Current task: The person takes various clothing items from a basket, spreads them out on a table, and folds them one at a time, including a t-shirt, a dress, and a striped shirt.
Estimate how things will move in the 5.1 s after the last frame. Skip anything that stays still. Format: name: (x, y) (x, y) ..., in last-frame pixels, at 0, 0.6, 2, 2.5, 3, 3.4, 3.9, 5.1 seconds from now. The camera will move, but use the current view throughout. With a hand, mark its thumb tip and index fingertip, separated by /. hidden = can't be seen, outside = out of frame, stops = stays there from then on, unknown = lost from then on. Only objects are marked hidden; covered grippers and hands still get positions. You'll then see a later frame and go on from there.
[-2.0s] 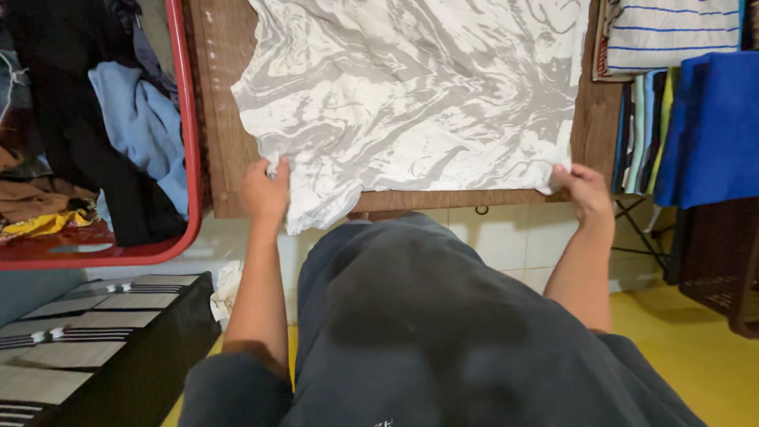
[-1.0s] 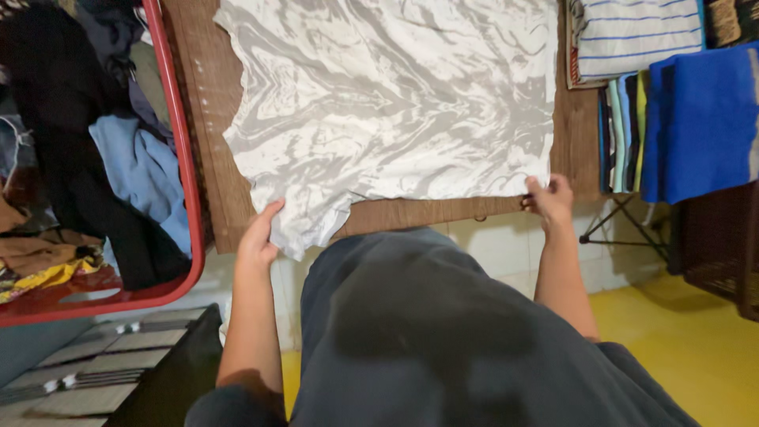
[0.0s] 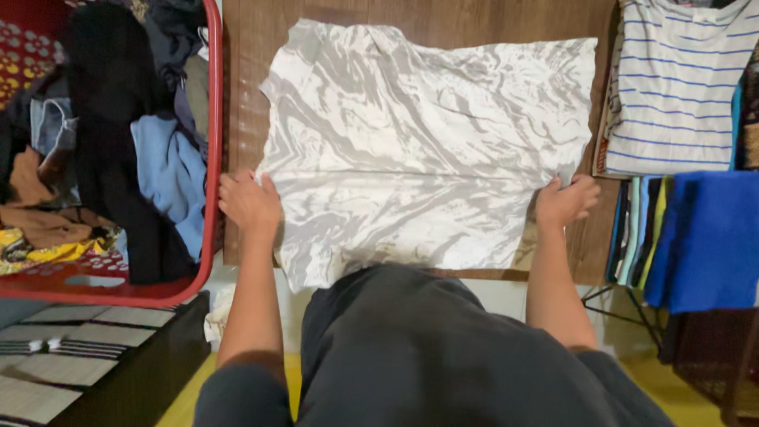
white and grey marbled t-shirt: (421, 157) (434, 149) (403, 146) (396, 138) (410, 152) (407, 160) (424, 195) (446, 159)
left hand: (264, 176)/(250, 175) (333, 61)/(302, 32) (361, 216)/(345, 243) (294, 167)/(301, 144) (306, 149)/(290, 157) (215, 47)/(223, 47) (305, 186)/(321, 186) (287, 97)/(295, 99)
right hand: (554, 181)/(574, 180) (564, 104)/(583, 88) (415, 60)/(417, 39) (488, 116)/(503, 110) (496, 185)/(487, 194) (635, 146)/(619, 130) (555, 185)/(533, 173) (625, 172)/(617, 165)

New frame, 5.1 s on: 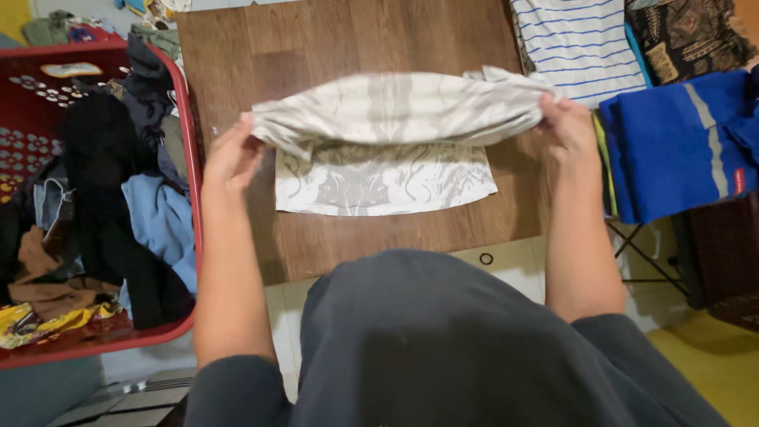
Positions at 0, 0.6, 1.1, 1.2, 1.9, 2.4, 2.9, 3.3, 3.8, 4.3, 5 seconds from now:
white and grey marbled t-shirt: (391, 133) (377, 126) (380, 112) (379, 113) (368, 127) (380, 117) (383, 156) (382, 168) (397, 168) (389, 177) (415, 169)
left hand: (248, 114)/(256, 116) (197, 58)/(216, 74) (236, 82)/(247, 86) (226, 80)/(239, 87) (224, 89)/(234, 89) (208, 75)/(221, 87) (266, 167)/(270, 172) (289, 206)/(294, 212) (344, 232)/(345, 220) (342, 236)/(336, 190) (295, 189)/(319, 192)
right hand: (536, 100)/(528, 97) (561, 59)/(561, 73) (542, 90)/(534, 88) (557, 77)/(547, 81) (525, 118)/(525, 120) (546, 80)/(534, 87) (503, 149)/(500, 153) (498, 181)/(498, 183) (475, 157)/(486, 147) (395, 255)/(387, 256) (515, 202)/(495, 210)

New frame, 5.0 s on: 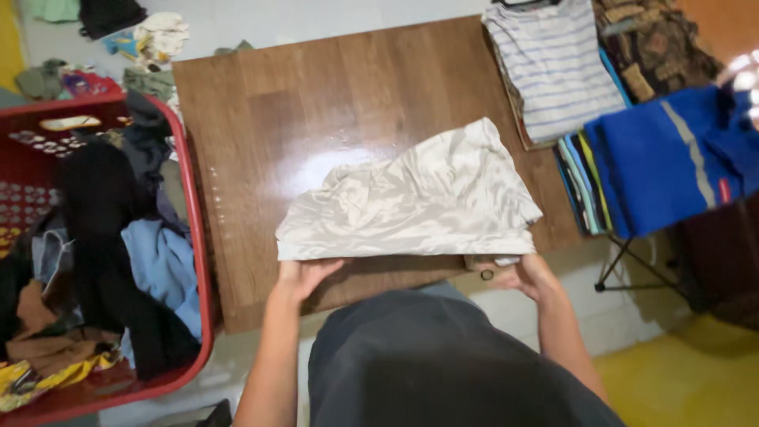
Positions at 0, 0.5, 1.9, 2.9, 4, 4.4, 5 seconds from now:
white and grey marbled t-shirt: (415, 204) (327, 10) (394, 215) (376, 161) (381, 171) (379, 175) (385, 188)
left hand: (297, 230)/(321, 230) (180, 50)/(204, 17) (305, 353)/(306, 330) (220, 212)/(248, 221) (266, 284)/(261, 280) (271, 280)/(272, 275) (279, 306)/(275, 300)
right hand: (515, 234)/(494, 240) outside (542, 286)/(535, 258) (509, 148)/(505, 151) (523, 204)/(528, 200) (525, 202)/(527, 208) (537, 215)/(542, 217)

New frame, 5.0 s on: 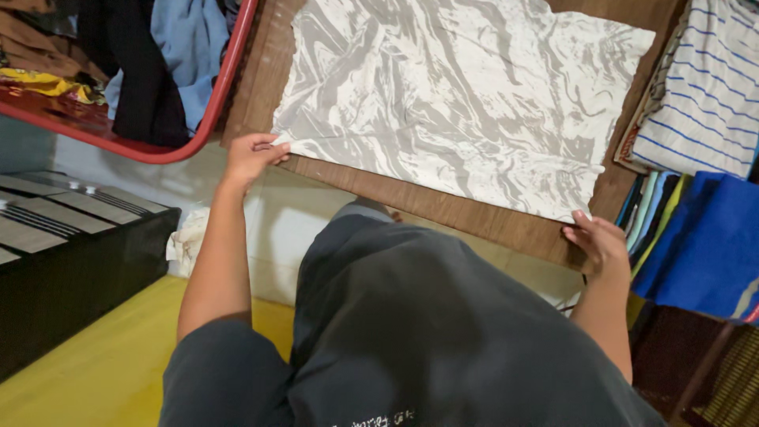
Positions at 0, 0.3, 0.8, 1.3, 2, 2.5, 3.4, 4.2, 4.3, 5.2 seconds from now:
white and grey marbled t-shirt: (457, 95) (455, 104) (458, 93) (450, 74) (429, 48) (434, 64) (440, 78) (455, 76) (455, 76) (441, 118)
left hand: (285, 150)/(283, 144) (278, 142)/(278, 145) (289, 139)/(291, 144) (288, 146)/(289, 143) (297, 152)/(291, 154) (292, 148)/(291, 144) (276, 136)/(271, 141) (379, 1)/outside outside (339, 50)/(343, 13)
right hand: (578, 216)/(581, 220) (573, 217)/(576, 226) (557, 163)/(558, 156) (401, 81)/(411, 67) (410, 92)/(418, 67) (373, 27)/(388, 21) (433, 147)/(422, 140) (569, 56)/(574, 38) (589, 55)/(601, 15) (599, 159)/(601, 148)

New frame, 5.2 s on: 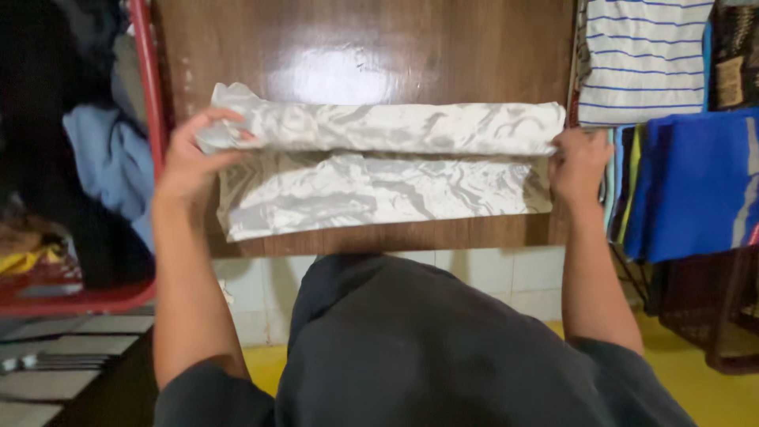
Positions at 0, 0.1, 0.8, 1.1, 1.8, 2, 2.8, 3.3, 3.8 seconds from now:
white and grey marbled t-shirt: (385, 160) (380, 161) (369, 137) (381, 141) (372, 149) (380, 157) (381, 157) (368, 141) (340, 138)
left hand: (246, 159)/(238, 119) (271, 199)/(266, 167) (192, 102)/(193, 82) (224, 99)/(214, 91) (203, 72)/(209, 67) (211, 90)/(209, 94) (240, 107)/(232, 109) (163, 178)/(185, 178) (170, 195)/(228, 199)
right hand: (557, 157)/(555, 147) (544, 183)/(542, 165) (300, 176)/(267, 147) (330, 201)/(306, 189) (267, 246)/(256, 237) (277, 242)/(269, 236) (379, 122)/(390, 113) (310, 153)/(311, 148) (271, 182)/(265, 179)

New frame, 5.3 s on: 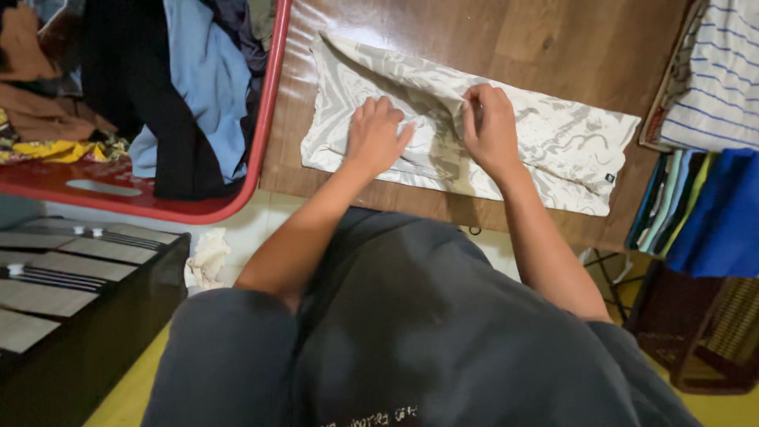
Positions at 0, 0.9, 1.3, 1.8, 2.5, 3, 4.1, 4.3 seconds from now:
white and grey marbled t-shirt: (463, 130) (482, 131) (488, 138) (486, 139) (451, 122) (405, 108) (402, 85) (431, 125)
left hand: (411, 126)/(400, 121) (397, 135)/(399, 121) (469, 164)/(483, 122) (505, 200)/(511, 137) (415, 91)/(449, 78) (329, 54)/(359, 67) (378, 82)/(391, 90) (395, 61)/(431, 63)
right hand: (467, 104)/(470, 99) (431, 187)/(433, 159) (552, 184)/(553, 170) (607, 173)/(625, 177) (506, 157)/(495, 126) (380, 132)/(393, 89) (434, 162)/(438, 137) (460, 186)/(494, 158)

